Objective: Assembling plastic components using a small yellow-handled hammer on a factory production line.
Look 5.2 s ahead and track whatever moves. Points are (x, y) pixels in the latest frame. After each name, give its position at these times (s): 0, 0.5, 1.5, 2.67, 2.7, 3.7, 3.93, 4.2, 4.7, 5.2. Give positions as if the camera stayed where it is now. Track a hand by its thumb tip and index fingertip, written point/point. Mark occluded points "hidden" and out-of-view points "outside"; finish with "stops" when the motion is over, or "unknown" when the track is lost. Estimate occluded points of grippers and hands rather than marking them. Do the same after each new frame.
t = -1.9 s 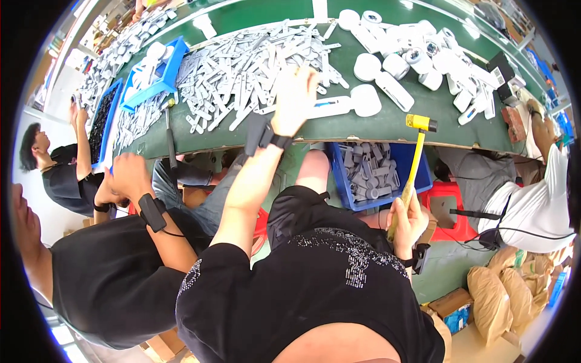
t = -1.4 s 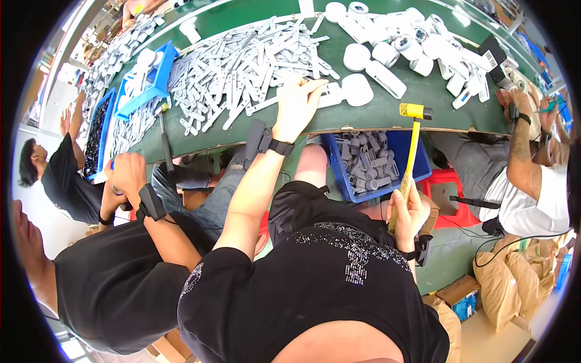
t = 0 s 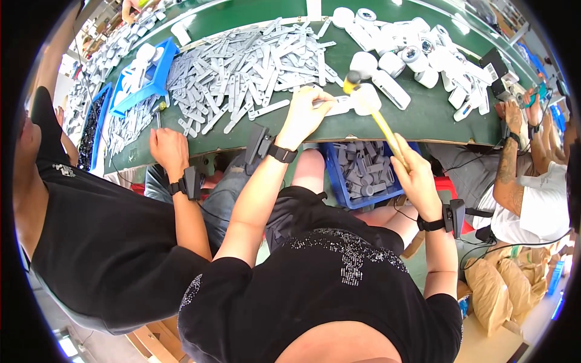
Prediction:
small yellow-handled hammer: (383, 127) (372, 135) (374, 134) (407, 143) (408, 144) (407, 164) (402, 164) (397, 162) (399, 133) (388, 138)
white plastic handheld fan body: (350, 103) (350, 102) (352, 101) (363, 103) (361, 103) (362, 103) (363, 104) (366, 106) stops
gray plastic cover strip: (334, 102) (333, 104) (330, 103) (347, 108) (347, 108) hidden hidden hidden hidden hidden
gray plastic cover strip: hidden hidden hidden hidden hidden (344, 87) (348, 100) (351, 103) (349, 101) (346, 102)
left hand: (333, 106)/(332, 99) (335, 112)/(328, 101) (330, 118)/(304, 80) (334, 102)/(343, 100) (328, 96)/(343, 102) (340, 89)/(339, 84) (345, 101)/(348, 92) (349, 105)/(352, 97) stops
right hand: (394, 161)/(395, 136) (389, 167)/(392, 142) (385, 171)/(388, 146) (397, 176)/(406, 154) (398, 178)/(408, 156) (394, 198)/(404, 177) (392, 200)/(403, 179) (389, 200)/(398, 178) (399, 167)/(411, 144) (391, 173)/(399, 151)

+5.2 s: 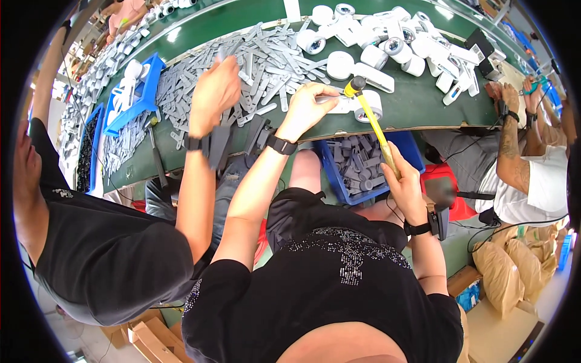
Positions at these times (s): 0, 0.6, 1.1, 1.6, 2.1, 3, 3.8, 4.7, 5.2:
small yellow-handled hammer: (378, 131) (378, 132) (388, 121) (386, 125) (385, 127) (385, 130) (375, 131) (369, 136) (367, 132)
left hand: (335, 103)/(335, 94) (335, 104)/(336, 97) (335, 104)/(337, 98) (336, 103)/(337, 95) (337, 107)/(337, 98) (337, 105)/(338, 99) (328, 99)/(335, 84) (335, 116)/(327, 102) (333, 117)/(325, 105)
right hand: (384, 165)/(390, 142) (385, 168)/(392, 144) (395, 163)/(404, 136) (394, 165)/(400, 140) (394, 166)/(396, 142) (392, 168)/(399, 143) (389, 166)/(392, 141) (384, 167)/(386, 142) (380, 170)/(383, 145)

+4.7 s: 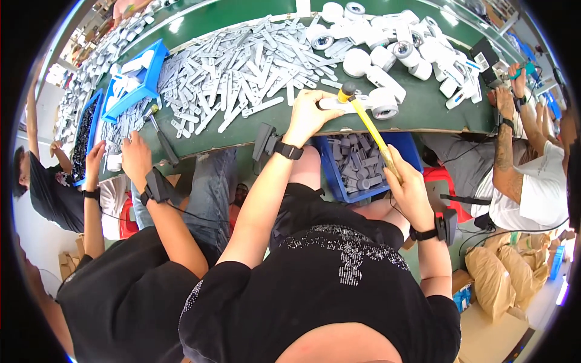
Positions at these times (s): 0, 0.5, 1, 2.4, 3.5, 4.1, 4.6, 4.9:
small yellow-handled hammer: (375, 134) (373, 131) (362, 138) (412, 139) (416, 152) (409, 161) (406, 156) (401, 153)
white plastic handheld fan body: (363, 103) (364, 103) (373, 104) (305, 7) (250, 2) stops
white plastic handheld fan body: hidden hidden hidden hidden (352, 17) (358, 95) (345, 97) (345, 97)
left hand: (341, 113)/(334, 97) (338, 113)/(331, 101) (339, 113)/(330, 100) (265, 35)/(273, 37) (334, 20)/(338, 6) (339, 121)/(337, 121) (267, 93)/(267, 83) (272, 106)/(259, 99)
right hand: (388, 166)/(391, 141) (384, 169)/(389, 144) (376, 170)/(378, 145) (401, 176)/(410, 156) (404, 188)/(413, 169) (396, 195)/(405, 176) (394, 191)/(404, 172) (392, 190)/(399, 171)

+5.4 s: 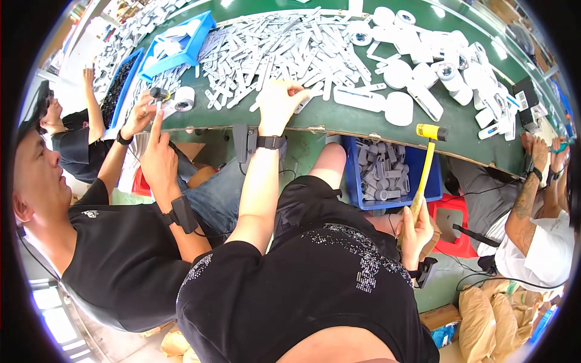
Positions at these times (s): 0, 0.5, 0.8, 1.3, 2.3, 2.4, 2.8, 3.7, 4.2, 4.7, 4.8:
small yellow-handled hammer: (424, 177) (423, 180) (420, 179) (415, 180) (416, 141) (416, 140) (415, 141) (410, 140) (425, 135) (403, 140) (382, 141)
gray plastic cover strip: (304, 102) (325, 85) (358, 92) (372, 102) (368, 106) (368, 106) (370, 107) (366, 108) (370, 109) (367, 109) (371, 107)
left hand: (305, 92)/(300, 89) (322, 79)/(321, 78) (351, 84)/(350, 79) (364, 96)/(364, 92) (367, 106)/(371, 99) (366, 108)/(368, 102) (370, 111)/(368, 102) (361, 116)/(355, 106) (368, 115)/(362, 108) (363, 117)/(351, 90) (362, 116)/(345, 83)
right hand: (406, 210)/(418, 193) (403, 213)/(418, 194) (401, 213)/(416, 194) (397, 213)/(411, 195) (413, 179)/(423, 155) (415, 178)/(426, 154) (418, 177)/(427, 153) (412, 183)/(420, 158) (418, 183)/(430, 159) (405, 182)/(414, 156) (395, 181)/(399, 156)

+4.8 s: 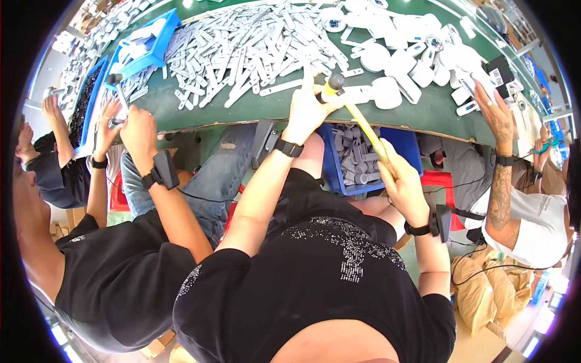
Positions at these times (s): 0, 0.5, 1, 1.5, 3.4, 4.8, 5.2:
small yellow-handled hammer: (365, 127) (362, 132) (353, 137) (392, 126) (414, 155) (391, 120) (398, 110)
gray plastic cover strip: hidden hidden hidden hidden (336, 59) (349, 82) (348, 80)
left hand: (340, 104)/(321, 71) (341, 107)/(323, 77) (339, 107)/(324, 78) (341, 104)/(339, 91) (344, 62)/(339, 61) (352, 87)/(348, 82) (349, 88)/(345, 85)
right hand: (381, 166)/(383, 140) (379, 169)/(380, 144) (370, 174)/(374, 149) (395, 170)/(402, 147) (400, 190)/(408, 172) (396, 151)/(403, 129) (406, 147)/(412, 122)

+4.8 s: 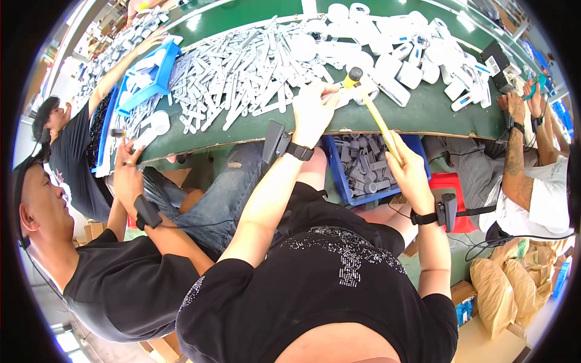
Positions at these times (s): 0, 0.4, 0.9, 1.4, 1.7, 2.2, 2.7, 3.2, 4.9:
small yellow-handled hammer: (380, 123) (384, 111) (383, 115) (371, 126) (356, 130) (350, 132) (369, 127) (396, 134) (393, 141)
left hand: (339, 96)/(334, 91) (336, 96)/(332, 94) (337, 100)/(330, 94) (330, 107)/(320, 97) (330, 111)/(318, 95) (330, 111)/(319, 99) (329, 115)/(320, 103) (327, 87)/(327, 85) (323, 108)/(317, 98)
right hand: (388, 153)/(393, 130) (397, 148)/(400, 122) (396, 153)/(397, 128) (382, 163)/(384, 137) (374, 167)/(374, 142) (370, 169)/(370, 144) (380, 165)/(382, 140) (392, 176)/(401, 152) (384, 175)/(390, 156)

